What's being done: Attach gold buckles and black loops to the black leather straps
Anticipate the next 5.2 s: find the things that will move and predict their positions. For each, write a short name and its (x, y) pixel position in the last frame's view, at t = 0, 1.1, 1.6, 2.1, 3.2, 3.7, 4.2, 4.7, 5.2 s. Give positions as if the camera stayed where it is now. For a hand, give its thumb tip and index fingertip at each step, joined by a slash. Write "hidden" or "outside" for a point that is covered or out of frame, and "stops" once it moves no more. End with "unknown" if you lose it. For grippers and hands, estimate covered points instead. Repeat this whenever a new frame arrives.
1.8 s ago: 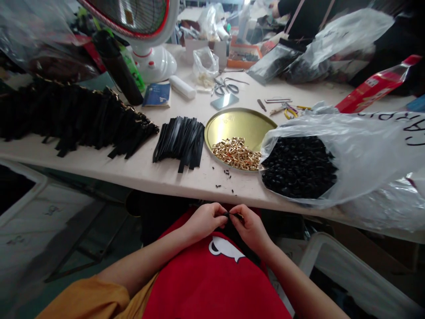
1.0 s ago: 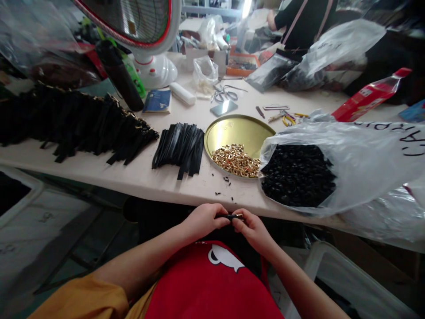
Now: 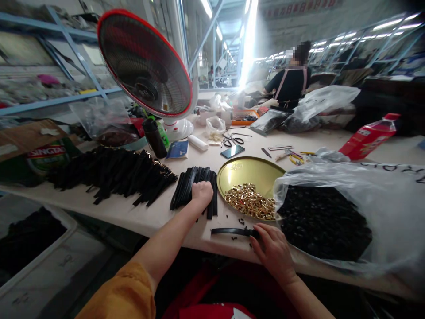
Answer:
black leather strap: (207, 184) (254, 257) (245, 263) (237, 265) (250, 242) (234, 274) (232, 291) (229, 301) (251, 267)
small black loop: hidden hidden hidden (286, 209) (266, 238) (261, 242) (258, 248) (258, 256) (256, 263)
left hand: (213, 189)/(208, 189) (249, 242)/(252, 240) (246, 232)/(243, 234) (241, 233)/(240, 234) (251, 242)/(248, 250) (252, 251)/(254, 258) (250, 258)/(263, 266) (250, 262)/(263, 273) (250, 268)/(257, 284)
right hand: (253, 239)/(253, 227) (256, 243)/(261, 253) (288, 217)/(287, 211) (290, 208)/(292, 207) (267, 235)/(265, 235) (263, 238)/(264, 244) (259, 244)/(261, 250) (258, 252)/(259, 257) (258, 260)/(255, 258)

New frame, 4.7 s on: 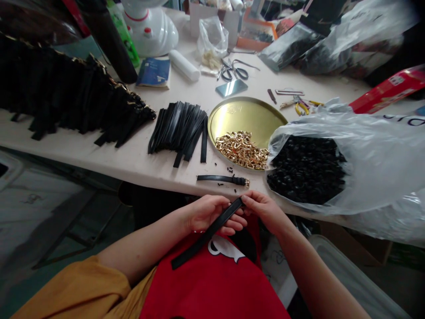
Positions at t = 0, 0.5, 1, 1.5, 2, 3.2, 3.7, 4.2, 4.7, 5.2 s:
black leather strap: (209, 235) (233, 209) (236, 208) (234, 209) (236, 206) (231, 197) (232, 204) (235, 193) (227, 178) (230, 171)
gold buckle: hidden hidden hidden hidden hidden hidden hidden hidden (260, 156) (258, 166)
small black loop: (241, 201) (238, 206) (240, 207) (237, 208) (240, 206) (235, 195) (235, 203) hidden hidden hidden
left hand: (232, 206)/(244, 214) (232, 210)/(235, 222) (235, 208)/(236, 221) (235, 211)/(230, 220) (234, 206)/(233, 218) (232, 200)/(231, 211) (233, 206)/(231, 217) (232, 199)/(230, 183) (225, 180)/(222, 192) (232, 175)/(228, 186)
right hand: (242, 198)/(241, 201) (240, 204)/(237, 202) (244, 204)/(240, 202) (240, 209)/(237, 204) (244, 206)/(239, 199) (240, 197)/(241, 197) (238, 203)/(236, 199) (231, 199)/(227, 196) (260, 160)/(258, 160) (263, 162)/(259, 167)

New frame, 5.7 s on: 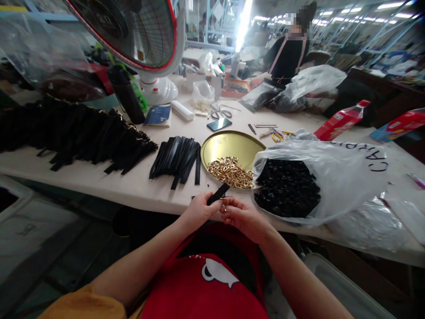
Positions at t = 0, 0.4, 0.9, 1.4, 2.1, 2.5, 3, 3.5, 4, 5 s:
black leather strap: (216, 196) (218, 199) (218, 214) (225, 216) (222, 220) (225, 215) (223, 220) stops
gold buckle: (224, 207) (224, 202) (225, 211) (218, 218) (221, 220) (225, 215) (221, 221) stops
left hand: (223, 202)/(221, 206) (225, 203)/(222, 209) (217, 215)/(219, 222) (223, 219)/(220, 225) (223, 222)/(220, 228) (224, 219)/(224, 226) (221, 222)/(224, 228) (222, 226)/(222, 228) (221, 234)/(219, 233) (221, 227)/(217, 231)
right hand: (225, 208)/(223, 204) (223, 207)/(225, 208) (227, 211)/(230, 210) (221, 221)/(222, 217) (228, 210)/(228, 217) (230, 211)/(229, 215) (226, 217)/(224, 218) (224, 221)/(223, 220) (222, 224)/(223, 223) (223, 223)/(220, 224)

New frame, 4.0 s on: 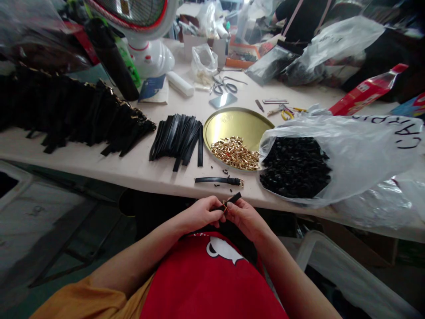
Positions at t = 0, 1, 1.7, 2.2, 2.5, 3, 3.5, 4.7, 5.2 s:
black leather strap: (227, 203) (228, 202) (230, 200) (232, 196) (227, 187) (225, 188) (228, 184) (229, 195) (230, 203)
gold buckle: (224, 206) (224, 203) (224, 200) (226, 193) hidden hidden hidden hidden hidden
small black loop: hidden hidden hidden hidden hidden (263, 168) (241, 179) (235, 193) (235, 202)
left hand: (225, 214)/(224, 213) (226, 208)/(221, 211) (228, 205)/(222, 211) (232, 199)/(224, 198) (232, 189)/(229, 194) (230, 188)/(226, 194) (236, 184)/(235, 189) (231, 197)/(230, 204) (232, 204)/(228, 210)
right hand: (227, 204)/(227, 204) (228, 203)/(224, 205) (229, 200)/(228, 205) (232, 201)/(229, 199) (271, 169)/(268, 167) (268, 170)/(265, 170) (242, 183)/(246, 184) (240, 189)/(238, 189) (238, 195)/(235, 198)

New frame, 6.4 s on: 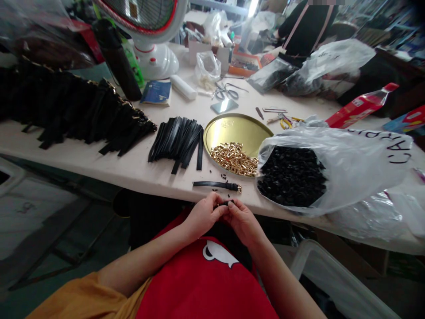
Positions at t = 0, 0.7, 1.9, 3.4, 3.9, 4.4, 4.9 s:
black leather strap: (222, 204) (224, 205) (219, 211) (217, 230) stops
gold buckle: hidden (220, 203) (231, 205) hidden hidden hidden hidden
small black loop: (226, 203) hidden (222, 211) hidden hidden hidden hidden
left hand: (227, 207)/(222, 206) (221, 208)/(217, 214) (217, 218)/(218, 214) (217, 235)/(216, 233) (219, 234)/(217, 230) (216, 236)/(215, 235) (217, 234)/(213, 239)
right hand: (230, 203)/(228, 203) (227, 205)/(226, 203) (224, 206)/(231, 210) (222, 231)/(219, 232) (221, 227)/(222, 225) (218, 233)/(218, 234) (221, 229)/(221, 229)

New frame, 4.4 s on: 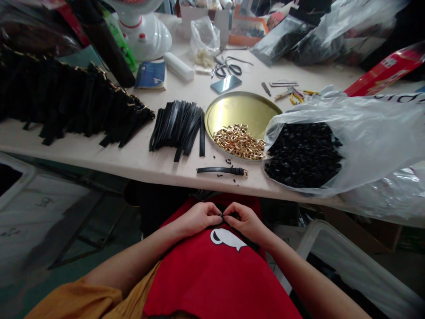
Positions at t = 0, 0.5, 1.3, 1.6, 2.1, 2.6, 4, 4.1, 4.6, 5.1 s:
black leather strap: (221, 217) (224, 215) (229, 198) (234, 167) (233, 152) (229, 150) stops
black leather strap: (202, 136) (202, 136) (202, 136) (202, 136) (200, 125) hidden (242, 162) (242, 165) (238, 187) (238, 180)
gold buckle: hidden hidden (240, 199) (242, 191) (245, 177) (248, 165) stops
small black loop: hidden hidden hidden hidden hidden (302, 149) (248, 161) (249, 164) (241, 188) (233, 182)
left hand: (222, 220)/(221, 219) (224, 218)/(220, 223) (228, 202)/(224, 210) (231, 178)/(224, 179) (205, 148)/(204, 149) unknown
right hand: (225, 218)/(225, 218) (227, 214)/(227, 213) (235, 202)/(233, 199) (242, 177)/(240, 174) (248, 165)/(248, 159) (304, 149)/(301, 145) (254, 166)/(249, 156) (251, 169)/(247, 158) (244, 187)/(238, 179) (235, 184)/(235, 178)

